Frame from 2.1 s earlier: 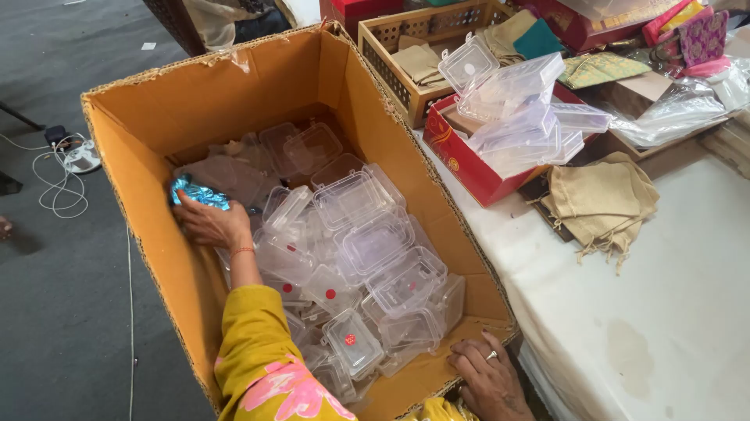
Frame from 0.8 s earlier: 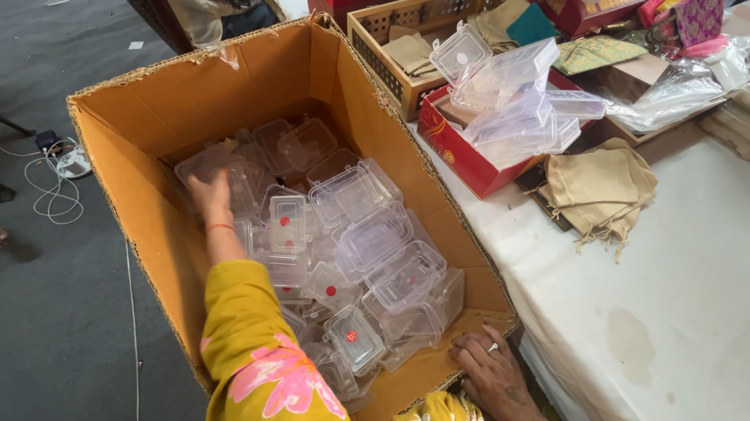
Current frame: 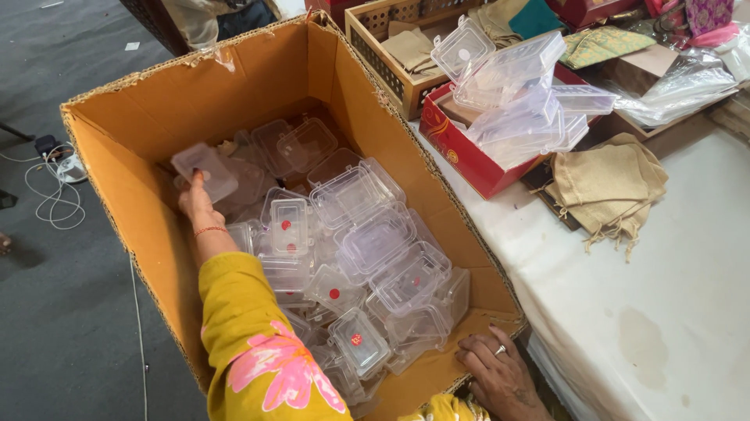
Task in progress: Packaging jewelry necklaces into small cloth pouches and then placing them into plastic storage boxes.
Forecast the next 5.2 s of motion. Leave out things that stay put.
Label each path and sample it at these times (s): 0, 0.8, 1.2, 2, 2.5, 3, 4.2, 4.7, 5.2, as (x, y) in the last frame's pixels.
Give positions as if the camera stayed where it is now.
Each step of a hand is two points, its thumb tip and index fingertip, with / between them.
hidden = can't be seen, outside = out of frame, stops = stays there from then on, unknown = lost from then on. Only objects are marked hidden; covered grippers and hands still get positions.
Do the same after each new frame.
large cardboard box: (287, 216) (284, 213) (284, 212) (285, 213) (264, 181) (259, 176) (271, 188) stops
bunch of clear plastic boxes: (205, 171) (250, 164) (263, 156) (290, 89) (379, 33) (362, 45) (482, 64) (485, 78) (484, 66)
left hand: (199, 170)/(193, 172) (247, 158)/(241, 158) (260, 152)/(250, 150) (307, 109)/(283, 96) (409, 41)/outside (408, 36)/(377, 4) (489, 86)/(468, 62) (468, 83)/(449, 59) (430, 77)/(410, 61)
right hand: (473, 380)/(461, 356) (470, 381)/(459, 356) (470, 379)/(460, 356) (467, 363)/(456, 338) (420, 287)/(409, 262) (409, 265)/(399, 223) (632, 314)/(649, 282) (632, 315)/(641, 290) (634, 315)/(640, 292)

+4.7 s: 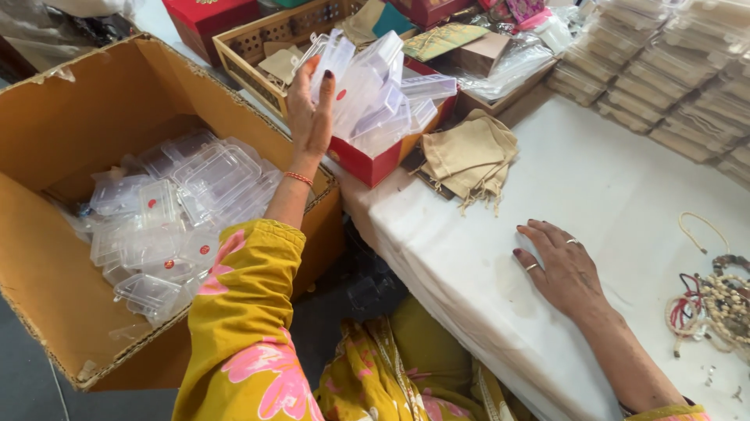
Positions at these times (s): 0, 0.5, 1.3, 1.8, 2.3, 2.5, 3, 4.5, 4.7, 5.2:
clear plastic box with red sticker: (350, 98) (341, 102) (335, 108) (335, 111) (452, 124) (541, 161) (588, 172) (611, 153) stops
beige drawstring cloth pouch: hidden hidden hidden hidden hidden hidden hidden (630, 218) (622, 216) (645, 228)
left hand: (331, 77)/(316, 59) (302, 77)/(286, 67) (345, 103)/(299, 68) (364, 131)/(316, 82) (468, 162)/(453, 92) (538, 196)/(552, 128) (558, 180)/(586, 135) (607, 180)/(643, 158) (597, 175)/(620, 151) (563, 205)/(559, 166)
right hand: (519, 253)/(523, 230) (519, 252)/(523, 232) (517, 254)/(521, 233) (516, 252)/(520, 231) (514, 255)/(520, 234) (556, 228)/(587, 199) (586, 229)/(628, 206) (596, 229)/(652, 217) (629, 227)/(625, 221) (661, 235)/(652, 225)

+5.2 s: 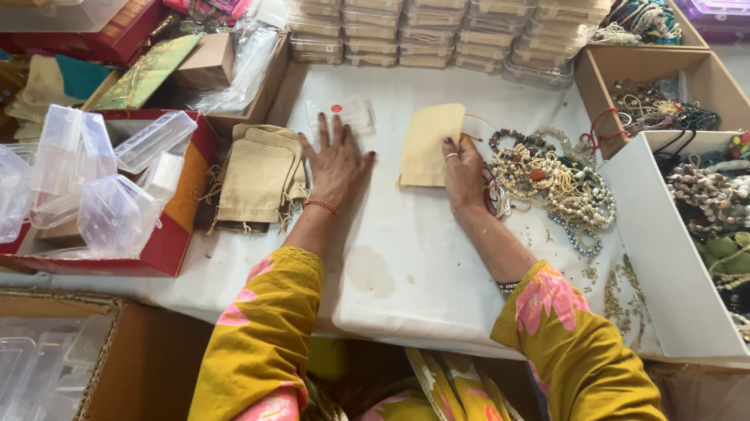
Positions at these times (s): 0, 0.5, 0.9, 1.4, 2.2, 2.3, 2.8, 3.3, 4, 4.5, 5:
beige drawstring cloth pouch: (430, 145) (398, 147) (406, 143) (416, 149) stops
dark multicolored bead necklace: (511, 139) (511, 139) (511, 139) (506, 144) (463, 150) (453, 157) (418, 148) (386, 165) (413, 155) (439, 172) (399, 135)
left hand: (374, 157)/(350, 125) (393, 142)/(383, 115) (393, 146)/(364, 103) (410, 179)/(414, 167) (434, 174)/(432, 146) (442, 185)/(436, 191) (366, 118)/(389, 115) (371, 131)/(383, 124) (401, 144)/(418, 147) (421, 161)/(444, 177) (385, 132)/(400, 120)
right hand: (447, 139)/(438, 134) (419, 158)/(414, 150) (431, 157)/(434, 139) (511, 141)/(517, 122) (453, 140)/(458, 130) (449, 146)/(452, 134) (416, 179)/(422, 161) (410, 174)/(410, 166) (422, 168)/(426, 160) (462, 132)/(464, 129) (410, 188)/(412, 176)

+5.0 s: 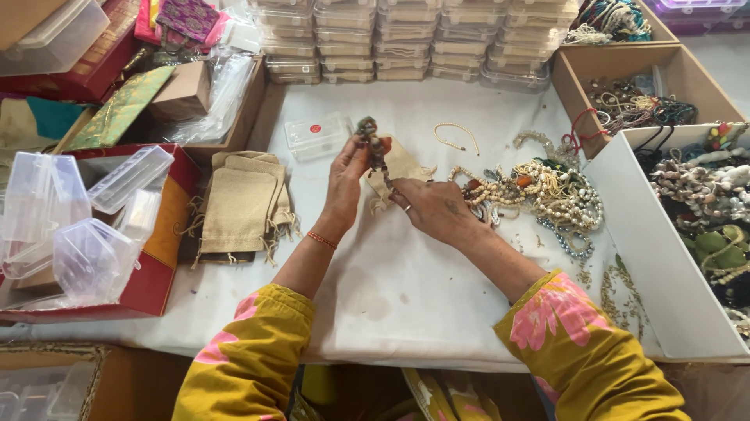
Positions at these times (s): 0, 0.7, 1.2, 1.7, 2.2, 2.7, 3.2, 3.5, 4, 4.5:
beige drawstring cloth pouch: (395, 167) (395, 167) (395, 167) (395, 167) (395, 167) (386, 162) (386, 165) (380, 171) (373, 175) (365, 166)
dark multicolored bead necklace: (374, 149) (415, 181) (404, 176) (418, 169) (415, 176) (438, 165) (436, 169) (428, 172) (407, 184) (401, 186)
left hand: (363, 145)/(378, 132) (404, 165)/(419, 182) (397, 161)/(413, 174) (402, 168)/(419, 181) (405, 181)/(403, 177) (392, 188)/(391, 181) (392, 185)/(390, 180) (405, 200)/(411, 186) (406, 202)/(402, 179) (394, 199)/(399, 166)
right hand: (394, 198)/(395, 186) (412, 168)/(418, 161) (415, 161)/(401, 154) (402, 177)/(405, 149) (410, 185)/(404, 158) (441, 154)/(440, 138) (437, 157)/(436, 142) (429, 166)/(426, 147) (417, 191)/(405, 161) (406, 189)/(410, 167)

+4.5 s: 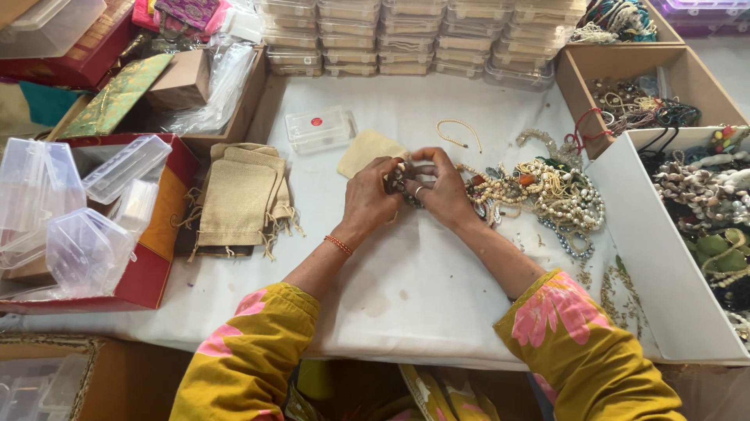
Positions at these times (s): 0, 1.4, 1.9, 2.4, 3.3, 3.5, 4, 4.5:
beige drawstring cloth pouch: (370, 157) (371, 160) (376, 154) (390, 164) (429, 161) (434, 165) (415, 171) (413, 182)
left hand: (395, 193)/(400, 160) (398, 192)/(401, 158) (391, 184)/(399, 152) (409, 202)/(433, 167) (409, 174)/(385, 123) (420, 187)/(416, 173) (391, 154)/(395, 171) (395, 161)/(400, 173)
right hand: (407, 184)/(412, 162) (411, 179)/(409, 158) (401, 178)/(405, 161) (415, 177)/(424, 171) (441, 144)/(449, 143) (456, 137)/(457, 139) (436, 147)/(426, 152) (431, 150)/(421, 154)

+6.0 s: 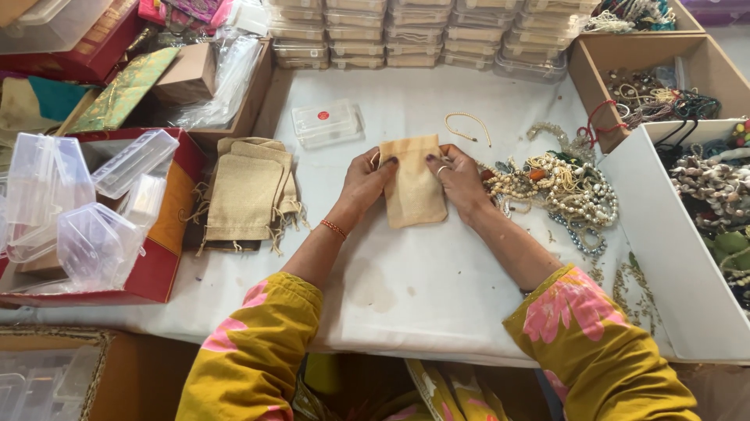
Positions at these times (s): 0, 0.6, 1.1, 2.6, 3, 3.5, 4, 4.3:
beige drawstring cloth pouch: (412, 180) (418, 183) (417, 195) (415, 179) stops
left hand: (395, 159)/(402, 156) (411, 190)/(414, 176) (402, 191)/(411, 186) (385, 158)/(386, 147) (384, 155)/(369, 135) (398, 160)/(397, 165) (403, 156)/(405, 161) (402, 156)/(409, 162)
right hand: (427, 157)/(423, 156) (436, 170)/(433, 157) (435, 181)/(425, 179) (442, 152)/(437, 146) (453, 164)/(448, 138) (441, 160)/(438, 142) (436, 154)/(440, 131) (442, 164)/(438, 128)

